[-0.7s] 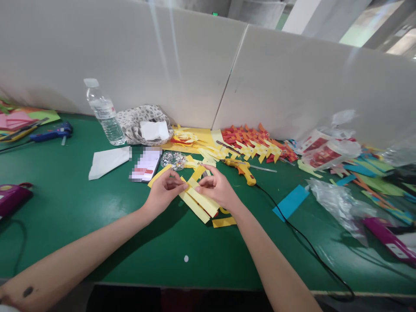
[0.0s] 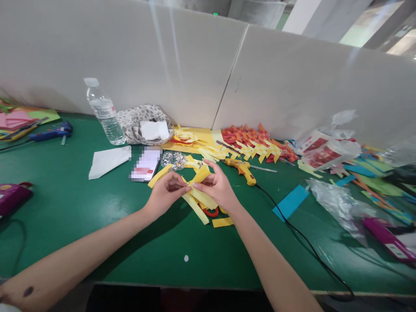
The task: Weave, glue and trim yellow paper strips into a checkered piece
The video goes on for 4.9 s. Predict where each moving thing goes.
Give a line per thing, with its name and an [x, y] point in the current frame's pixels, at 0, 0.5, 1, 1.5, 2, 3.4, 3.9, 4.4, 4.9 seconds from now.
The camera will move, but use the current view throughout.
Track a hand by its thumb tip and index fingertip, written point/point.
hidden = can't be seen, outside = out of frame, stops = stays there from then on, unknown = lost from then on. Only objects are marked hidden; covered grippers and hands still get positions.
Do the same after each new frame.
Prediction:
left hand: [191, 187]/[182, 184] [189, 184]/[180, 184] [191, 184]/[189, 181] [192, 187]/[190, 188] [185, 188]/[187, 188] [188, 185]/[179, 181] stops
right hand: [193, 184]/[202, 161] [195, 184]/[202, 161] [196, 181]/[205, 160] [194, 181]/[203, 161] [194, 190]/[195, 192] [198, 192]/[191, 193] [193, 194]/[185, 196] stops

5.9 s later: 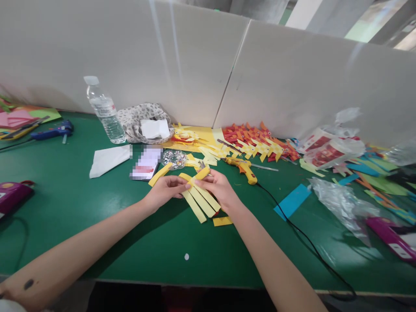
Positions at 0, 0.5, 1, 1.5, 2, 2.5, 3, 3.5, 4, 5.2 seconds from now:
woven yellow paper piece: [198, 194] [168, 155] [176, 162] [184, 172] [185, 193] [183, 186] [188, 185] [192, 187] [187, 190] [185, 186]
red and yellow scissors: [209, 197] [209, 197] [209, 197] [209, 197] [209, 197] [208, 194] [225, 181] stops
folded yellow paper strip: hidden [192, 181] [189, 175] [211, 169] [215, 166] [216, 163] [216, 163] hidden hidden hidden
left hand: [191, 185]/[189, 185] [162, 161]/[163, 159] [166, 162]/[167, 162] [177, 167]/[175, 170] [181, 182]/[178, 185] [178, 174]/[172, 179] [182, 177]/[176, 179] [181, 180]/[175, 181] [188, 182]/[185, 173] [169, 173]/[165, 181]
right hand: [194, 181]/[197, 174] [199, 175]/[200, 169] [194, 179]/[190, 172] [211, 168]/[208, 167] [209, 171]/[209, 169] [203, 185]/[201, 169] [213, 177]/[208, 166] [216, 169]/[210, 164] [199, 187]/[189, 189] [195, 204]/[187, 170]

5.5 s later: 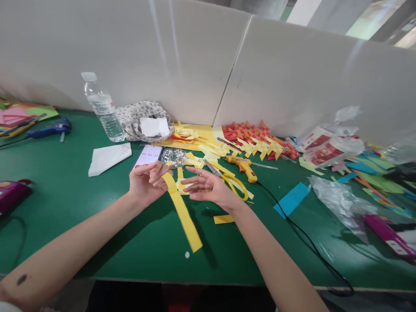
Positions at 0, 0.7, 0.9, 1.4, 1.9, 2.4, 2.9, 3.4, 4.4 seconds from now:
long yellow paper strip: [183, 212] [244, 180] [206, 179] [202, 179] [211, 169] [200, 175] [198, 179] [187, 183] [198, 177]
left hand: [156, 166]/[148, 177] [181, 175]/[179, 170] [182, 185]/[182, 183] [185, 189]/[183, 187] [185, 189]/[186, 182] [185, 189]/[184, 184] [184, 187]/[180, 186] stops
right hand: [192, 199]/[186, 168] [220, 160]/[211, 161] [205, 180]/[203, 175] [204, 184]/[202, 178] [198, 178]/[197, 176] [187, 180]/[182, 176] [190, 178]/[187, 173] [183, 187]/[181, 176] [194, 177]/[191, 189]

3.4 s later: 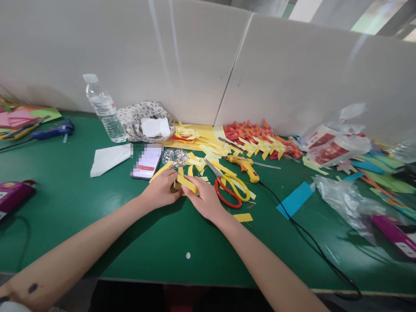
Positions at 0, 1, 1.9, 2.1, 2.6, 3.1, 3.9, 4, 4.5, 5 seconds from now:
long yellow paper strip: [188, 183] [199, 177] [196, 201] [193, 204] [192, 202] [189, 205] [192, 207] stops
left hand: [180, 188]/[182, 186] [182, 189]/[181, 187] [181, 189]/[180, 187] [182, 189]/[180, 187] [182, 189]/[181, 187] [183, 185]/[182, 175] [183, 185]/[179, 186] stops
right hand: [184, 187]/[181, 176] [194, 177]/[192, 189] [191, 184]/[186, 176] [190, 187]/[187, 175] [195, 186]/[188, 177] [189, 188]/[186, 178] [194, 186]/[192, 171] [204, 179]/[206, 161] [196, 190]/[186, 178] [197, 190]/[186, 178]

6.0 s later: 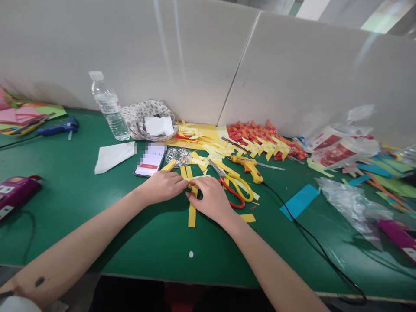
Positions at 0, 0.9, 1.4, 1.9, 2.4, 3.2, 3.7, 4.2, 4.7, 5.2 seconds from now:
woven yellow paper piece: [190, 186] [200, 186] [198, 198] [196, 197] [199, 197] [198, 196] [198, 197] [198, 194] [200, 196] [198, 197]
long yellow paper strip: [192, 202] [203, 192] [196, 205] [189, 202] [196, 196] [189, 197] [189, 198] [196, 192] [193, 193] [188, 198]
left hand: [185, 186]/[181, 188] [179, 175]/[182, 169] [183, 189]/[197, 189] [187, 190]/[196, 188] [186, 193]/[197, 189] [187, 192]/[199, 188] [187, 193]/[199, 192] [189, 193]/[202, 191] [187, 192]/[198, 186] [185, 194]/[199, 191]
right hand: [189, 192]/[188, 185] [202, 176]/[202, 174] [195, 186]/[195, 178] [196, 187]/[196, 177] [200, 179]/[196, 180] [203, 185]/[208, 191] [200, 182]/[207, 189] [210, 169]/[199, 180] [209, 170]/[201, 181] [202, 184]/[201, 180]

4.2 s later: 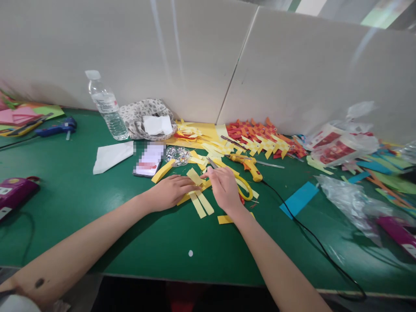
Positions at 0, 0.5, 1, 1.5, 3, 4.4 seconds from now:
long yellow paper strip: [195, 191] [192, 192] [187, 197] [187, 197] hidden [186, 197]
left hand: [188, 192]/[201, 190] [186, 191]/[198, 185] [185, 193]/[199, 190] [187, 193]/[198, 193] [184, 195]/[199, 200] [182, 189]/[194, 188]
right hand: [209, 168]/[198, 179] [208, 168]/[201, 180] [201, 183]/[201, 178] [202, 185]/[200, 179] [202, 185]/[199, 179] [203, 188]/[198, 192]

